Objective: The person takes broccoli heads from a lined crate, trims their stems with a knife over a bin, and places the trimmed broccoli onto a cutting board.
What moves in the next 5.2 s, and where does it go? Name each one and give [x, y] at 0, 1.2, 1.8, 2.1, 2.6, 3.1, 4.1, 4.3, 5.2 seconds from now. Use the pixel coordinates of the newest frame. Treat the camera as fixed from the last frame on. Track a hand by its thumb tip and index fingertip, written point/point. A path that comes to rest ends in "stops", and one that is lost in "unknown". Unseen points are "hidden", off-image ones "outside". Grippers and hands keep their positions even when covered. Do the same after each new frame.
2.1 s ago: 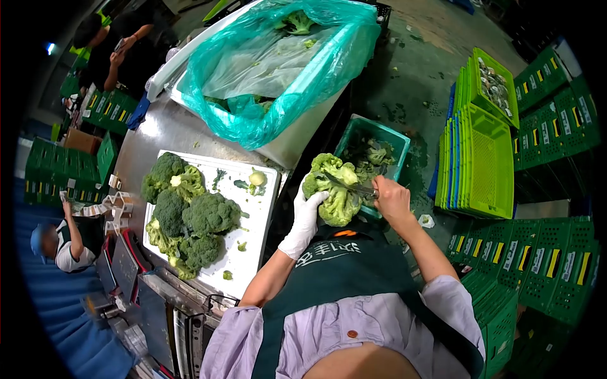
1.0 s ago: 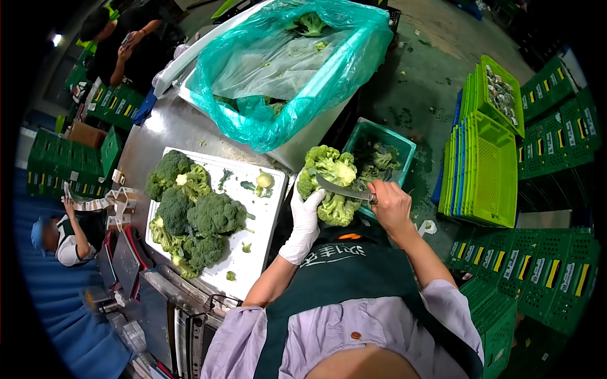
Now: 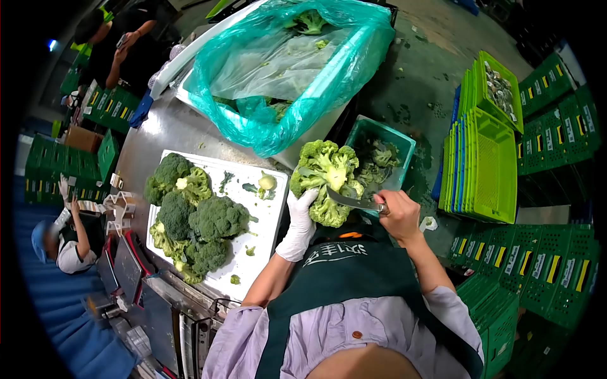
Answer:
curved knife: [357, 202] [357, 181] [362, 178] [371, 195] [409, 155] [387, 166] [281, 213] [275, 221] [246, 192]
large broccoli head: [327, 181] [345, 203] [334, 200] [335, 207] [337, 200] [328, 198] [214, 273] [215, 275] [247, 238]
left hand: [316, 191]/[311, 172] [337, 184]/[340, 181] [313, 200]/[324, 176] [314, 200]/[328, 180] [319, 195]/[327, 175] [298, 182]/[324, 181] [214, 283]/[220, 254] [217, 282]/[220, 257] [242, 247]/[254, 232]
right hand: [383, 196]/[385, 196] [356, 210]/[360, 185] [362, 205]/[369, 200] [397, 200]/[398, 194] [417, 169]/[424, 169] [390, 184]/[398, 185] [297, 228]/[305, 222] [289, 232]/[296, 225] [247, 231]/[255, 217]

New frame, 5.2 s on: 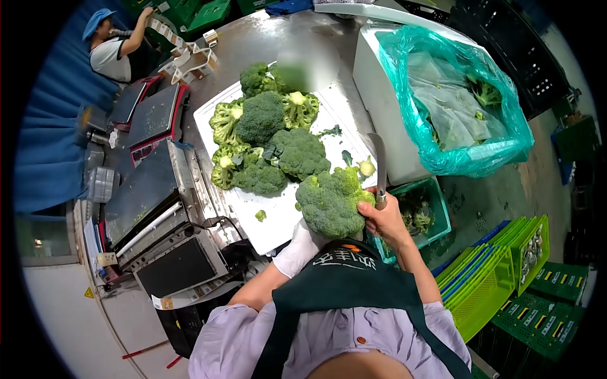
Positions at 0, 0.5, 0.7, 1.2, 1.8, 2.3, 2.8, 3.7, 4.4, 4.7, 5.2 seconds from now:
curved knife: [381, 172] [393, 192] [397, 201] [400, 218] [396, 221] [405, 220] [407, 219] [435, 239] [449, 249] [457, 256] [422, 261]
large broccoli head: [333, 202] [342, 211] [345, 216] [354, 223] [358, 225] [369, 228] [372, 230] [399, 235] [414, 233] [439, 224] [450, 227]
left hand: [314, 202]/[334, 199] [311, 207]/[325, 203] [311, 210]/[325, 207] [319, 212]/[330, 213] [328, 215]/[338, 218] [352, 229]/[355, 224] [354, 230]/[356, 227] [392, 232]/[393, 223] [408, 223]/[410, 220] [411, 227]/[405, 218] [406, 219]/[406, 219]
right hand: [358, 203]/[362, 194] [370, 213]/[371, 214] [376, 219]/[374, 222] [388, 224]/[377, 230] [391, 224]/[374, 228] [399, 228]/[383, 233] [400, 229]/[384, 235] [423, 245]/[409, 243] [440, 248]/[430, 243] [455, 249]/[443, 247] [413, 260]/[409, 260]

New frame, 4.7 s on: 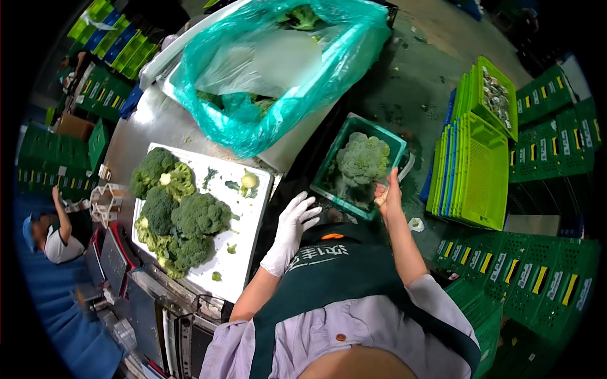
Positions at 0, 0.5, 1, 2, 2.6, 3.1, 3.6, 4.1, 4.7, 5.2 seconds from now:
curved knife: [402, 173] [380, 202] [384, 186] [401, 193] [394, 174] [386, 127] [396, 176] [395, 182] [388, 177] [387, 170]
large broccoli head: [362, 161] [380, 151] hidden hidden hidden hidden hidden hidden hidden hidden
leafy broccoli head: [302, 17] [302, 17] [302, 17] [301, 23] [235, 37] [239, 135] [323, 205] [350, 192] [344, 179] [324, 187]
left hand: [305, 202]/[305, 193] [292, 201]/[300, 197] [231, 119]/[233, 104] [313, 18]/[299, 25] [220, 34]/[211, 43] [219, 122]/[207, 129] [350, 194]/[304, 180] [324, 181]/[319, 163] [349, 203]/[323, 160] [319, 194]/[309, 170]
right hand: [391, 171]/[383, 177] [370, 208]/[368, 211] [372, 194]/[367, 199] [388, 201]/[388, 202] [380, 183]/[379, 185] [343, 186]/[346, 135] [362, 207]/[371, 185] [385, 193]/[371, 201] [375, 192]/[373, 196] [364, 197]/[373, 183]

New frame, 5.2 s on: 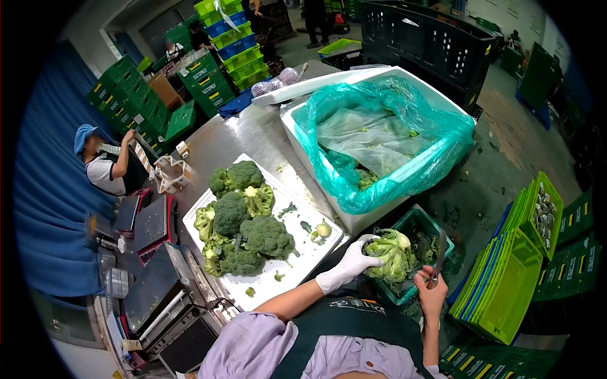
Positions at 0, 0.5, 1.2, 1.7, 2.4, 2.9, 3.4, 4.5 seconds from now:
curved knife: [439, 260] [417, 246] hidden hidden [429, 253] [402, 264] [401, 266] [406, 270]
leafy broccoli head: [390, 257] [389, 270] [421, 269] [416, 268] [392, 258] [389, 262] [390, 262] [384, 252]
left hand: [383, 261]/[381, 240] [386, 272]/[385, 248] [378, 258]/[381, 248] [390, 279]/[393, 244] [389, 264]/[387, 248] [385, 267]/[384, 253] [385, 269]/[383, 254] [382, 262]/[368, 240]
right hand: [415, 275]/[424, 267] [398, 267]/[409, 257] [436, 272]/[423, 258] [427, 267]/[419, 253] [404, 268]/[418, 262] [407, 284]/[413, 284] [409, 281]/[412, 280] [417, 285]/[422, 289]

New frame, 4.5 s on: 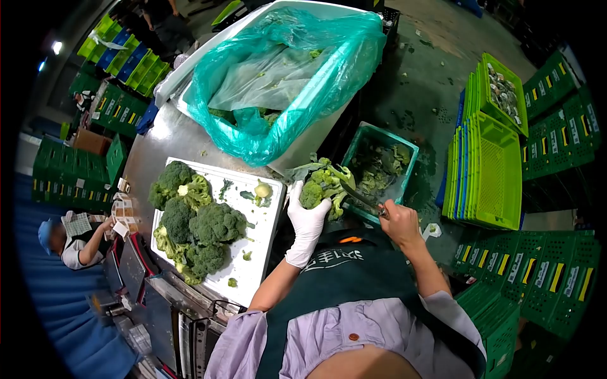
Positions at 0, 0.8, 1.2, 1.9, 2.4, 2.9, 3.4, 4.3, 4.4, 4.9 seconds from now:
curved knife: [360, 197] [370, 204] [363, 206] [370, 206] [368, 203] [390, 187] [362, 177] [374, 206] [376, 204] [391, 182]
leafy broccoli head: [325, 188] [335, 187] [333, 189] [339, 195] [343, 205] [343, 200] [345, 196] [335, 181] [337, 181] [334, 185]
left hand: [327, 200]/[304, 182] [335, 199]/[318, 174] [334, 198]/[316, 178] [331, 205]/[326, 177] [332, 203]/[331, 185] [328, 206]/[334, 179] [332, 209]/[334, 179] [329, 198]/[313, 176] [331, 197]/[315, 176] [314, 185]/[331, 177]
right hand: [381, 209]/[388, 210] [389, 218]/[396, 215] [386, 217]/[392, 214] [389, 213]/[397, 215] [388, 208]/[391, 206] [396, 199]/[403, 201] [364, 202]/[368, 201] [385, 220]/[393, 219] [390, 217]/[397, 216] [389, 201]/[395, 206]

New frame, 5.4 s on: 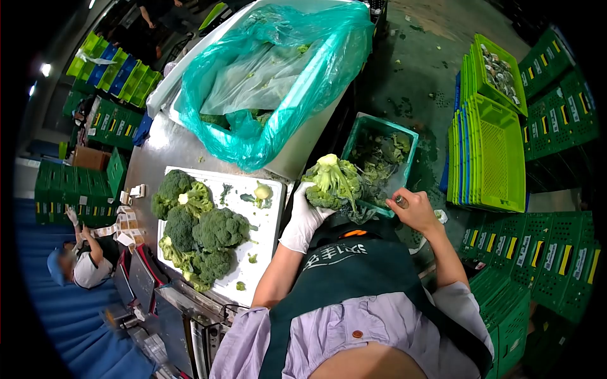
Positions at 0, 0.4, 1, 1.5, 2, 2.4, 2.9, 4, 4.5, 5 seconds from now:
curved knife: [381, 192] [376, 194] [398, 192] [375, 161] [382, 159] [377, 178] [362, 192] [359, 188] [377, 173] [352, 209]
leafy broccoli head: [333, 183] [328, 186] [330, 185] [340, 190] [350, 190] [346, 187] [314, 195] [327, 194] [321, 201] [322, 199]
left hand: [312, 181]/[329, 174] [317, 186]/[315, 178] [321, 187]/[310, 174] [321, 177]/[334, 176] [316, 173]/[338, 187] [323, 191]/[332, 168] [318, 196]/[336, 180] [312, 186]/[332, 180] [312, 200]/[326, 181] [311, 190]/[327, 177]
right hand: [388, 202]/[397, 200] [394, 203]/[401, 197] [420, 183]/[418, 180] [378, 188]/[381, 177] [372, 177]/[371, 182] [369, 182]/[365, 192] [379, 207]/[387, 201] [373, 192]/[381, 193] [381, 192]/[394, 197] [377, 215]/[383, 212]

